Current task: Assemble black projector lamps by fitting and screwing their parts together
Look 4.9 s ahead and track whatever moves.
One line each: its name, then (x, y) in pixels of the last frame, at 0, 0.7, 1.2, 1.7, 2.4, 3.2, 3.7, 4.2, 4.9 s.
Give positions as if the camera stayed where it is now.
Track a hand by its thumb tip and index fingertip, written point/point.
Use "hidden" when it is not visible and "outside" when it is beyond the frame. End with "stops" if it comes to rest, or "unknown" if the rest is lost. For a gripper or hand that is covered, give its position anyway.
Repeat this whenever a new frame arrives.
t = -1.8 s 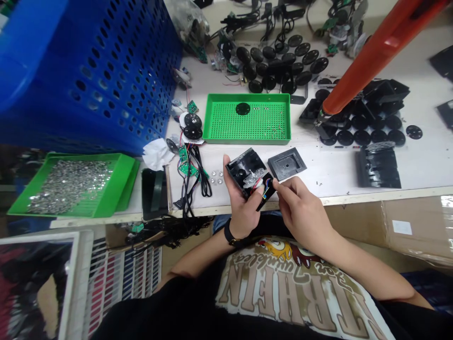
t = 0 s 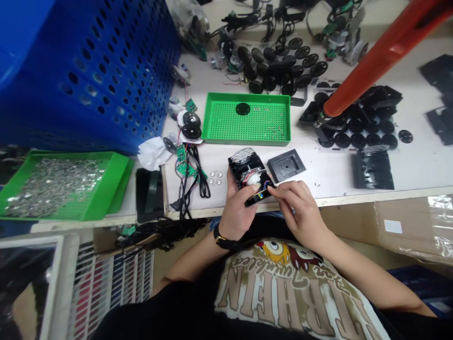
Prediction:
black lamp body with electronics and cord: (250, 175) (260, 167) (263, 162) (261, 160) (252, 165) (262, 175) (256, 181) (257, 183) (258, 178)
black housing half with bracket: (313, 114) (313, 114) (313, 114) (313, 114) (349, 151) (298, 172) (277, 180) (273, 182) (262, 174)
left hand: (260, 184)/(243, 160) (268, 174)/(261, 150) (270, 165)/(263, 140) (267, 165)/(260, 142) (259, 172)/(247, 144) (280, 192)/(240, 153) (261, 202)/(240, 155) (253, 202)/(243, 154) (266, 190)/(240, 151)
right hand: (280, 198)/(264, 190) (291, 196)/(285, 181) unknown

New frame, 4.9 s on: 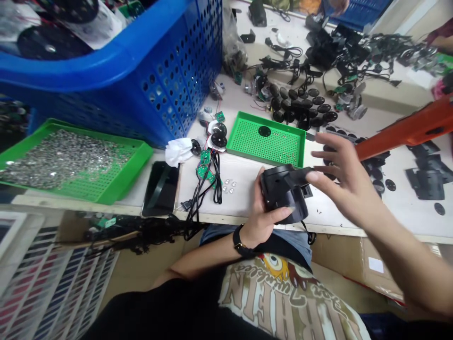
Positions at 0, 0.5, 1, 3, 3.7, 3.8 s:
black lamp body with electronics and cord: (282, 195) (288, 190) (288, 191) (283, 194) (280, 181) (278, 181)
black housing half with bracket: (287, 193) (293, 189) (293, 191) (289, 196) (283, 183) (282, 182)
left hand: (292, 208)/(266, 168) (270, 182)/(264, 166) (269, 186)/(263, 167) (269, 192)/(261, 170) (276, 176)/(281, 176) (272, 173)/(282, 174)
right hand: (304, 177)/(311, 145) (285, 214)/(308, 178) (282, 217)/(313, 187) (279, 219)/(308, 195) (276, 210)/(294, 182) (283, 208)/(293, 184)

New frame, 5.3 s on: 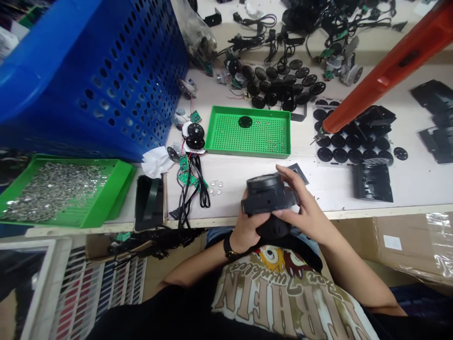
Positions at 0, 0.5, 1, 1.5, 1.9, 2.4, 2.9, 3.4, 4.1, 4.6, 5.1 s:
black lamp body with electronics and cord: (269, 201) (269, 201) (259, 202) (249, 189) (241, 180) (247, 187) (251, 185) (259, 199) (258, 202) (259, 200) (260, 203)
black housing half with bracket: (270, 207) (263, 202) (254, 203) (244, 190) (238, 182) (243, 188) (247, 186) (256, 200) (256, 202) (256, 200) (257, 204)
orange electric screwdriver: (388, 73) (388, 73) (388, 73) (341, 38) (300, 61) (309, 61) (330, 128) (324, 136) (318, 152) (322, 159) (313, 167)
left hand: (268, 206)/(266, 185) (267, 197)/(267, 181) (258, 196)/(260, 184) unknown
right hand: (273, 208)/(275, 169) (287, 173)/(276, 170) (292, 168)/(281, 164) (298, 57)/(298, 53) (267, 78)/(273, 86) (278, 72)/(278, 78) (373, 72)/(335, 83) (316, 106)/(302, 118) (324, 126)/(309, 125) (349, 123)/(317, 126) (323, 147)/(305, 139)

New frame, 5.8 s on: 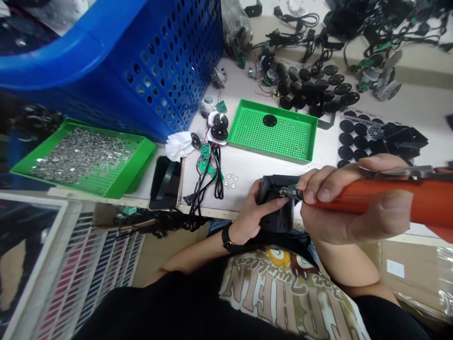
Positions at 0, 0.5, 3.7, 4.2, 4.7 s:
black lamp body with electronics and cord: (276, 204) (274, 202) hidden (276, 187) (275, 186)
black housing half with bracket: (273, 204) (270, 202) hidden (272, 189) (272, 188)
orange electric screwdriver: (389, 196) (403, 203) (394, 208) (401, 209) (402, 212)
left hand: (286, 199)/(275, 182) (275, 191)/(271, 182) unknown
right hand: (407, 192)/(375, 167) outside/(417, 162) (430, 210)/(374, 174) (452, 212)/(390, 183) (451, 211)/(395, 173)

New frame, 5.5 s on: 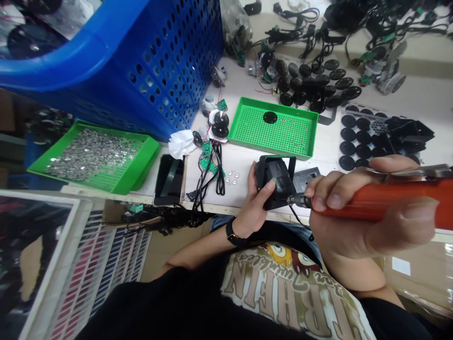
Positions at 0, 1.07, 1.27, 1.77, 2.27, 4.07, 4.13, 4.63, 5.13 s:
black lamp body with electronics and cord: (274, 182) (270, 183) (270, 183) (269, 183) (272, 185) (282, 196) (281, 198) (275, 195) (275, 192)
black housing half with bracket: (270, 184) (267, 184) (266, 184) (264, 182) (268, 185) (278, 194) (277, 196) (271, 193) (270, 192)
orange electric screwdriver: (393, 200) (383, 191) (411, 154) (393, 85) (377, 77) (443, 224) (442, 224) (447, 230) outside
right hand: (426, 200)/(379, 167) (340, 195)/(328, 172) outside/(413, 109) (352, 85)/(348, 89) (337, 81)/(334, 87) unknown

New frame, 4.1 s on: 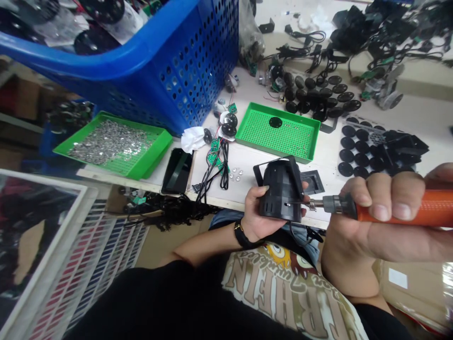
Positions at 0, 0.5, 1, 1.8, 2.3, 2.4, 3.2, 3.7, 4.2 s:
black lamp body with electronics and cord: (280, 192) (275, 189) (275, 186) (272, 181) (269, 180) (269, 179) (287, 178) (290, 126) (256, 147)
black housing half with bracket: (277, 190) (271, 187) (271, 186) (268, 182) (265, 180) (265, 179) (284, 176) (287, 125) (254, 146)
orange electric screwdriver: (414, 207) (416, 210) (418, 213) (398, 191) (422, 186) (421, 173) (427, 92) outside (373, 98)
left hand: (268, 186)/(297, 179) (262, 181)/(293, 176) (273, 185)/(280, 179) (278, 181)/(270, 172) (275, 179)/(267, 169) (277, 180)/(268, 170) (287, 178)/(293, 170) (290, 117)/(292, 119) (251, 139)/(265, 138)

